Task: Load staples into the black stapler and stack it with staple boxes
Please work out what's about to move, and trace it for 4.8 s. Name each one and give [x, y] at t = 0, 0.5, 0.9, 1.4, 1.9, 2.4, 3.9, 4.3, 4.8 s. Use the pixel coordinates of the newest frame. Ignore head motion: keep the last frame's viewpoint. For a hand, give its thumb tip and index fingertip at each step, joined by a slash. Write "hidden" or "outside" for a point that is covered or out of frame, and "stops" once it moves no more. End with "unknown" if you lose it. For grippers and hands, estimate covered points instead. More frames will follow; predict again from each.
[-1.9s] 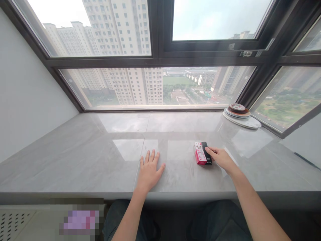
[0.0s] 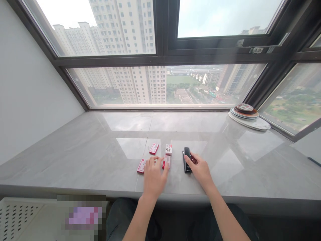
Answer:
black stapler: [187, 160] [185, 158] [170, 157] [184, 160] stops
pink staple box: [167, 162] [174, 171] [173, 175] [173, 175] [175, 172] [172, 170] stops
left hand: [165, 164]/[165, 157] [170, 176]/[174, 165] [176, 179]/[175, 164] [170, 178]/[170, 167] [170, 176]/[170, 170] [170, 175]/[171, 165] [166, 170]/[167, 168] [164, 167]/[167, 168] [176, 171]/[173, 162]
right hand: [187, 157]/[187, 153] [187, 160]/[183, 154] [166, 156]/[168, 155] [204, 159]/[200, 162] [181, 167]/[184, 174] [175, 160]/[173, 160] [177, 174]/[174, 167] [177, 175]/[175, 170] [200, 161]/[199, 157]

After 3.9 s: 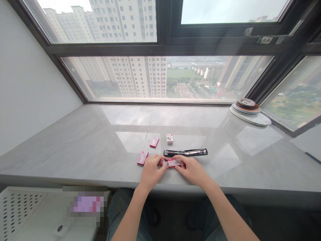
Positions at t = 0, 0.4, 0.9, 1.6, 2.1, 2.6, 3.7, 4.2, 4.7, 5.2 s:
black stapler: [185, 153] [185, 153] [186, 152] [171, 151] [173, 151] [181, 151] [140, 147] [136, 145] stops
pink staple box: [173, 163] [172, 163] [172, 163] [173, 162] [150, 158] [162, 150] hidden hidden [129, 151] [129, 151]
pink staple box: [154, 142] [154, 142] [154, 142] [154, 142] [154, 142] [158, 139] hidden hidden [126, 140] [126, 140]
pink staple box: [142, 158] [142, 158] [142, 158] [142, 158] [144, 156] hidden hidden hidden [123, 151] [123, 151]
small white printed box: [170, 139] [170, 139] [170, 139] [170, 139] [170, 139] [170, 139] [136, 140] [131, 139] stops
left hand: [166, 162]/[168, 160] [165, 160]/[168, 160] [176, 163]/[174, 155] [176, 166]/[173, 159] [153, 158]/[147, 152] [166, 151]/[160, 136] [136, 146]/[138, 141] [132, 144]/[133, 139] [159, 149]/[161, 143] [170, 156]/[170, 146]
right hand: [178, 166]/[174, 159] [177, 167]/[176, 162] [200, 154]/[199, 150] [172, 152]/[172, 149] [175, 152]/[175, 149] [182, 150]/[182, 146] [139, 143]/[139, 142] [137, 141]/[139, 137] [178, 150]/[175, 142] [178, 156]/[177, 145]

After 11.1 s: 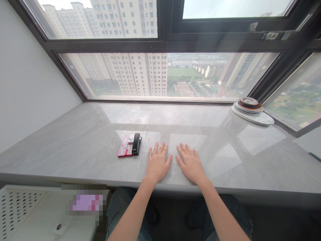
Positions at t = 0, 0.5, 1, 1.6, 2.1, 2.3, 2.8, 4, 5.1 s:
black stapler: [136, 144] [136, 144] [136, 144] [144, 140] [163, 145] [166, 141] [178, 143] stops
pink staple box: [129, 150] [129, 150] [129, 150] [129, 150] [129, 150] [129, 150] [129, 150] [180, 160] [178, 161]
left hand: [171, 156]/[169, 145] [171, 156]/[169, 145] [171, 156]/[170, 145] [166, 170]/[168, 158] [168, 159]/[165, 148] [169, 158]/[166, 146] [167, 157]/[163, 144] [171, 165]/[172, 158] [171, 166]/[173, 155]
right hand: [179, 157]/[177, 146] [179, 157]/[177, 146] [175, 151]/[175, 144] [149, 143]/[144, 135] [161, 144]/[163, 142] [164, 138]/[165, 136] [201, 143]/[199, 141] [185, 157]/[187, 163] [182, 161]/[182, 162]

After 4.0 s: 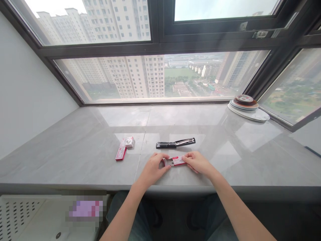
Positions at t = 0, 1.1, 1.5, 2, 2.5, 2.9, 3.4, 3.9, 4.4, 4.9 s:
black stapler: [175, 144] [175, 144] [175, 144] [175, 144] [175, 146] [177, 153] [177, 153] [177, 153] [170, 152] [173, 150]
pink staple box: [178, 161] [175, 162] [177, 161] [173, 162] [170, 164] stops
strip of silver staples: hidden [173, 160] [171, 161] [171, 161] [165, 163] [165, 154] [164, 154] hidden hidden hidden
left hand: [169, 166]/[169, 159] [169, 167]/[170, 156] [164, 158]/[167, 155] [163, 157]/[166, 154] [163, 153]/[162, 148] [165, 160]/[164, 155] [165, 159]/[164, 155] [165, 159]/[164, 155] [165, 159]/[164, 154] [155, 158]/[163, 146]
right hand: [182, 158]/[185, 164] [179, 161]/[180, 162] [182, 165]/[181, 159] [173, 166]/[173, 155] [167, 164]/[167, 165] [168, 154]/[167, 155] [172, 151]/[172, 154] [184, 158]/[183, 162] [170, 148]/[172, 148] [170, 148]/[172, 145]

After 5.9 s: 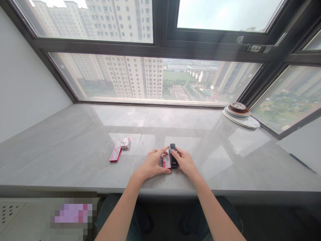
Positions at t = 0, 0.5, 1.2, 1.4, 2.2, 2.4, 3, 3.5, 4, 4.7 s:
pink staple box: [167, 161] [167, 162] [167, 161] [167, 161] [167, 161] [167, 161] [167, 161] [167, 161] [167, 165] [168, 171]
pink staple box: [119, 144] [119, 144] [119, 144] [119, 144] [119, 144] [119, 144] [118, 143] [137, 159] [169, 163] [168, 162]
pink staple box: [115, 155] [115, 155] [115, 155] [116, 154] [168, 162] [168, 164] [168, 164] [168, 164] [168, 166] [167, 169]
small white printed box: [125, 143] [125, 143] [125, 143] [125, 143] [125, 143] [125, 143] [125, 143] [125, 143] [125, 143] [151, 144]
left hand: [172, 172]/[171, 147] [174, 174]/[172, 150] [168, 167]/[164, 146] [124, 150]/[111, 146] [170, 171]/[171, 159] [172, 174]/[173, 160] [120, 143]/[121, 137] [140, 165]/[138, 155] [172, 173]/[172, 157] [152, 141]/[150, 145]
right hand: [174, 150]/[170, 150] [174, 151]/[171, 151] [174, 151]/[175, 147] [174, 151]/[175, 147] [174, 153]/[175, 149] [174, 153]/[175, 150] [175, 154]/[175, 150] [175, 153]/[175, 150] [174, 153]/[175, 150] [170, 175]/[171, 159]

